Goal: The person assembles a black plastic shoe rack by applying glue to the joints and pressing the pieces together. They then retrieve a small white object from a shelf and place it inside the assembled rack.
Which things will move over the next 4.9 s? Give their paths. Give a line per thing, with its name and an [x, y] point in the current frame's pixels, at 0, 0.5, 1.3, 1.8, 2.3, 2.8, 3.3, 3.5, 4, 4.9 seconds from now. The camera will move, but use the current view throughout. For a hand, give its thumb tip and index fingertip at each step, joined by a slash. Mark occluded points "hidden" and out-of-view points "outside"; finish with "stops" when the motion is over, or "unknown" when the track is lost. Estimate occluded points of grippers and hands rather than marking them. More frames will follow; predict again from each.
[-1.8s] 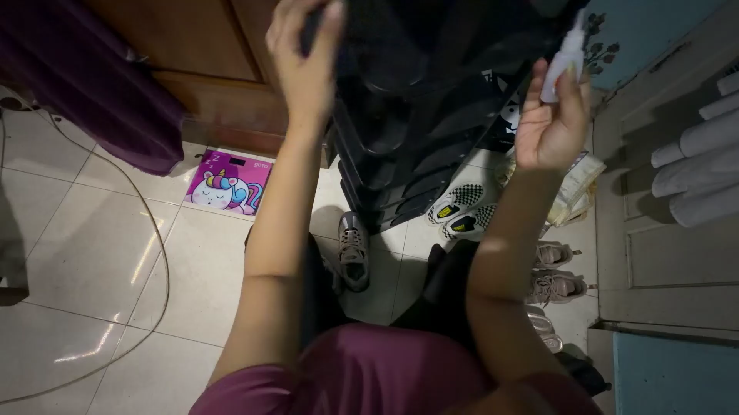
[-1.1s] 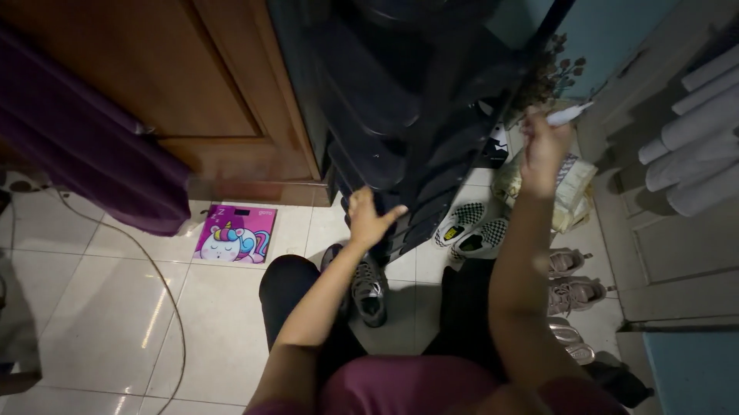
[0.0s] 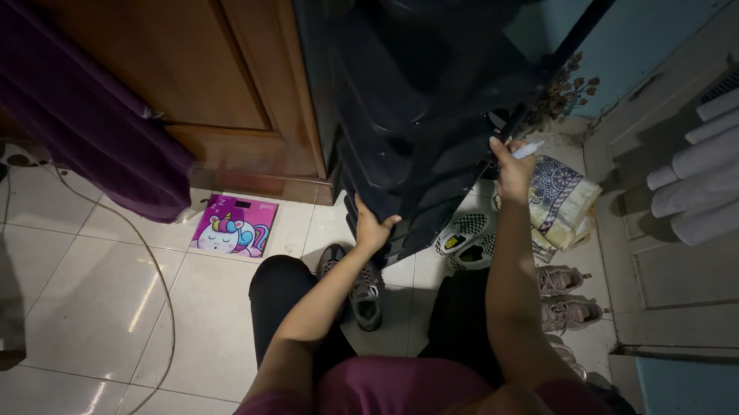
black plastic shoe rack: [425, 129] [430, 129] [417, 131] [408, 131] [387, 130] [389, 125] stops
small white glue bottle: [524, 151] [523, 158] [505, 176] [453, 65] [444, 57] [441, 64] [434, 66] stops
left hand: [400, 218]/[353, 192] [387, 205]/[349, 174] [374, 196]/[344, 164] [366, 187]/[343, 160] [333, 120]/[316, 92] [362, 106]/[344, 86] stops
right hand: [493, 141]/[510, 150] [489, 151]/[510, 158] [475, 162]/[488, 161] [402, 71]/[435, 66] [393, 65]/[425, 63] [391, 66]/[421, 67] stops

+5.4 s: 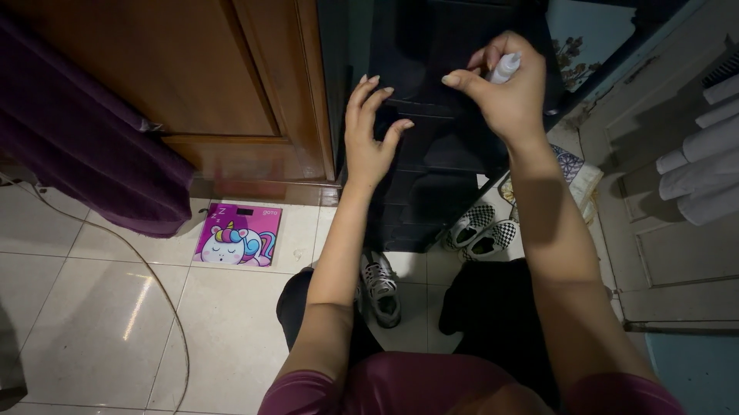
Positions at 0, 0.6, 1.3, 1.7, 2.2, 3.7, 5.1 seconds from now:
black plastic shoe rack: [439, 133] [437, 132] [471, 132] [459, 134] [455, 135] [505, 139] [476, 136]
small white glue bottle: [505, 68] [530, 88] [653, 131] [621, 131] [605, 124] stops
left hand: [410, 122]/[390, 91] [411, 122]/[387, 87] [454, 171]/[446, 155] [468, 202]/[470, 192] [469, 207]/[474, 199] [559, 119]/[555, 106] [471, 195]/[477, 184]
right hand: [449, 76]/[487, 70] [474, 93]/[507, 85] [647, 138]/[669, 125] [623, 131]/[636, 120] [625, 127]/[611, 120] [621, 120]/[608, 116] [635, 122]/[621, 121]

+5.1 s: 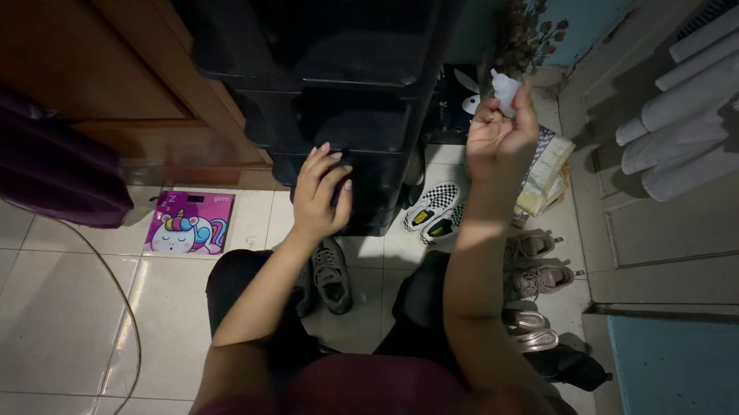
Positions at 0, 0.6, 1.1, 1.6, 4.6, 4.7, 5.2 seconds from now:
black plastic shoe rack: [341, 113] [336, 110] [333, 111] [325, 116] [341, 126] stops
small white glue bottle: [506, 92] [496, 107] [449, 114] [392, 41] hidden hidden [483, 126]
left hand: [345, 181]/[347, 169] [340, 181]/[335, 165] [325, 176]/[318, 160] [309, 175]/[303, 159] [281, 174]/[275, 159] [281, 175]/[275, 160] [294, 178]/[289, 163]
right hand: [528, 88]/[518, 87] [504, 113]/[512, 102] [445, 111]/[467, 106] [388, 52]/[391, 1] unknown

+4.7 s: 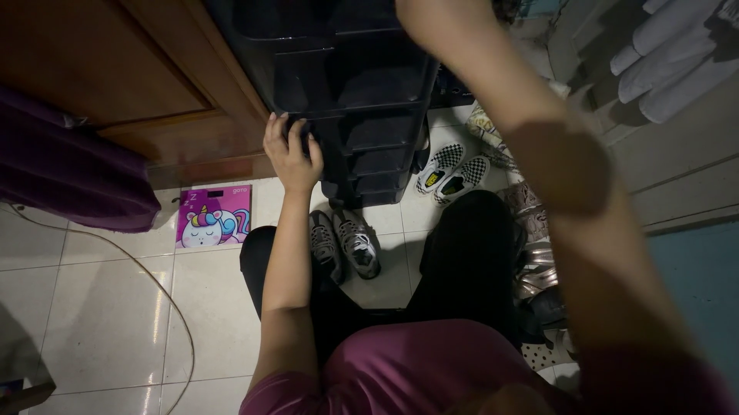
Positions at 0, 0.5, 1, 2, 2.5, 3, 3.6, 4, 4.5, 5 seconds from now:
black plastic shoe rack: [358, 81] [354, 80] [353, 81] [351, 83] [352, 85] [357, 86] [359, 86] [359, 83] [336, 77] [334, 78]
small white glue bottle: hidden [487, 56] [493, 76] [470, 83] [472, 85] [468, 85] stops
left hand: [308, 136]/[302, 122] [318, 138]/[314, 124] [329, 126]/[323, 114] [357, 150]/[308, 172] [360, 139]/[317, 158] [358, 140]/[332, 157] [359, 140]/[331, 159] [357, 140]/[331, 157] [334, 132]/[308, 143] [331, 132]/[305, 143]

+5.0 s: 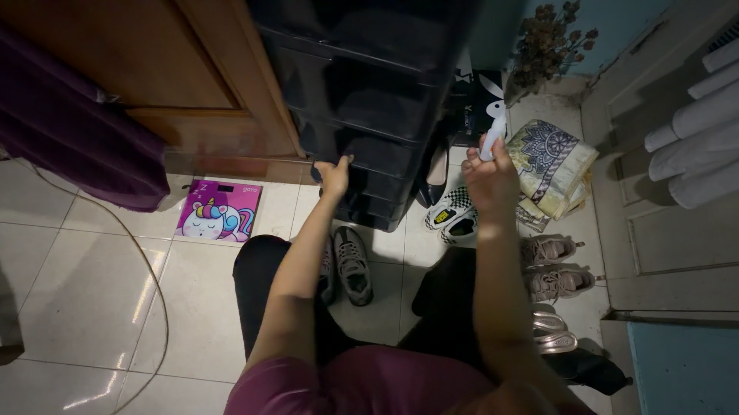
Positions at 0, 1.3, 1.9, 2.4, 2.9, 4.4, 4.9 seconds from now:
black plastic shoe rack: [364, 101] [370, 101] [383, 104] [387, 108] [384, 106] [377, 109] [377, 109]
small white glue bottle: [493, 136] [485, 110] [471, 78] [466, 80] [460, 82] hidden hidden
left hand: [350, 154]/[322, 158] [327, 147]/[307, 144] [337, 89]/[325, 69] [408, 46]/[388, 40] [412, 46]/[384, 38] [412, 48]/[393, 10] [412, 48]/[394, 8]
right hand: [502, 140]/[491, 136] [487, 114]/[487, 105] [478, 79]/[478, 68] [474, 75]/[470, 69] [464, 78]/[462, 72] [435, 25]/[432, 35] [432, 30]/[434, 39]

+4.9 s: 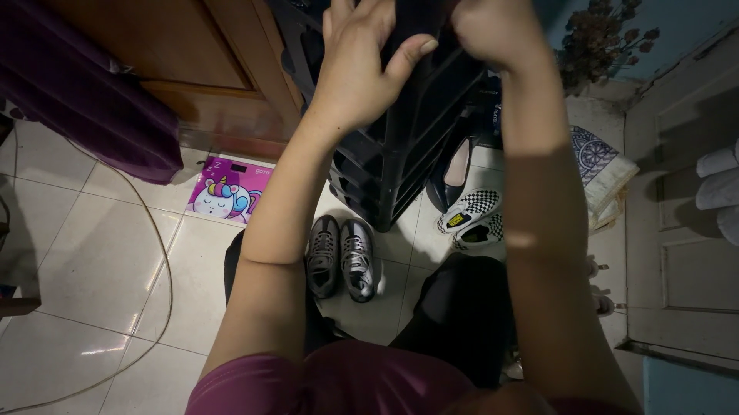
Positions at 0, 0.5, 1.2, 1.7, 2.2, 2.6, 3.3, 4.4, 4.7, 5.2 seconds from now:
black plastic shoe rack: [393, 106] [396, 108] [390, 107] [388, 98] [382, 101] [376, 103] [399, 101] [374, 101] stops
small white glue bottle: hidden [516, 30] [489, 145] [487, 156] [498, 158] [504, 158] [542, 163] outside outside [400, 2]
left hand: [431, 44]/outside [429, 44]/outside [301, 119]/[280, 108] [322, 107]/[309, 88] [326, 110]/[325, 101] [335, 122]/[327, 116] [369, 143]/[348, 145] [362, 152]/[349, 149] stops
right hand: [463, 21]/[465, 31] [540, 34]/[527, 22] [492, 152]/[485, 140] [480, 155]/[475, 153] [489, 154]/[488, 151] [494, 153]/[496, 148] [524, 154]/[533, 153] [345, 5]/[380, 8] [347, 3]/[381, 8] [338, 10]/[374, 18]

